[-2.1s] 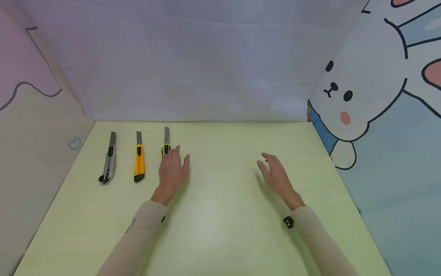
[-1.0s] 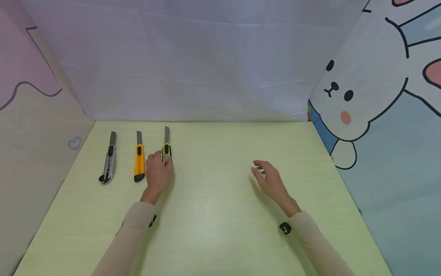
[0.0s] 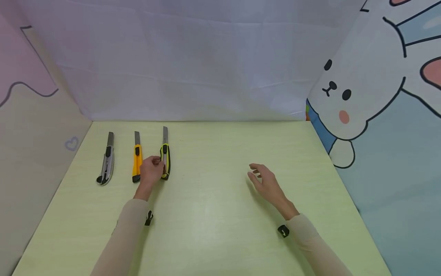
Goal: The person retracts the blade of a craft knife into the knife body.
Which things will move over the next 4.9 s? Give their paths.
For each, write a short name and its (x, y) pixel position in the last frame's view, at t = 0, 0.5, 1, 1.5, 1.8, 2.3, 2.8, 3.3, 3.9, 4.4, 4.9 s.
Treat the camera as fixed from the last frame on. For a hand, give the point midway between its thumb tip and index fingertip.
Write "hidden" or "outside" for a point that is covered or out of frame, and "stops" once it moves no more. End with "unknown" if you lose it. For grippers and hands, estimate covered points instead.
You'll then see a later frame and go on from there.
neon green and black craft knife: (165, 155) (166, 155) (166, 156) (167, 156) (169, 157) (172, 157) (179, 157) (187, 158) (194, 159) (202, 161) (210, 163)
left hand: (161, 160) (161, 160) (161, 161) (162, 162) (164, 162) (167, 163) (174, 163) (181, 164) (189, 167) (197, 169) (205, 172)
right hand: (248, 170) (248, 171) (247, 172) (247, 174) (247, 174) (244, 173) (240, 171) (238, 169) (235, 169) (232, 170) (229, 170)

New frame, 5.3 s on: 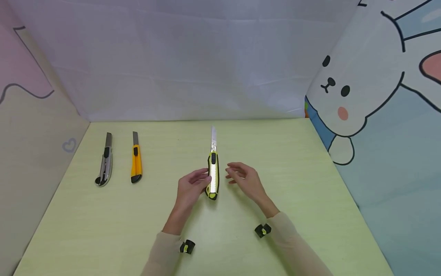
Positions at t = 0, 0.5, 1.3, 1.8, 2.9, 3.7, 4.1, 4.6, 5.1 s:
neon green and black craft knife: (214, 166) (219, 166) (224, 167) (225, 169) (226, 170) (226, 172) stops
left hand: (209, 174) (215, 175) (220, 177) (222, 179) stops

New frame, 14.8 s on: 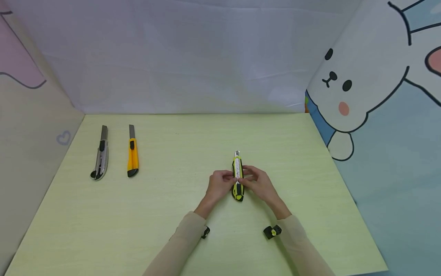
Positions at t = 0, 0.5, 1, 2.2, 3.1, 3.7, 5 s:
left hand: (235, 177) (235, 176) (237, 176) (227, 171) (211, 166) (196, 163) (166, 158)

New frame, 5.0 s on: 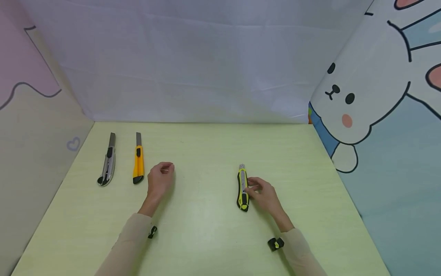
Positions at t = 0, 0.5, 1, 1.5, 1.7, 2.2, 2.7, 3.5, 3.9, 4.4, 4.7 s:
left hand: (171, 165) (158, 160) (145, 158) (137, 159) (135, 160) (135, 163) (137, 165) (136, 166) (138, 167) (139, 168) (142, 167)

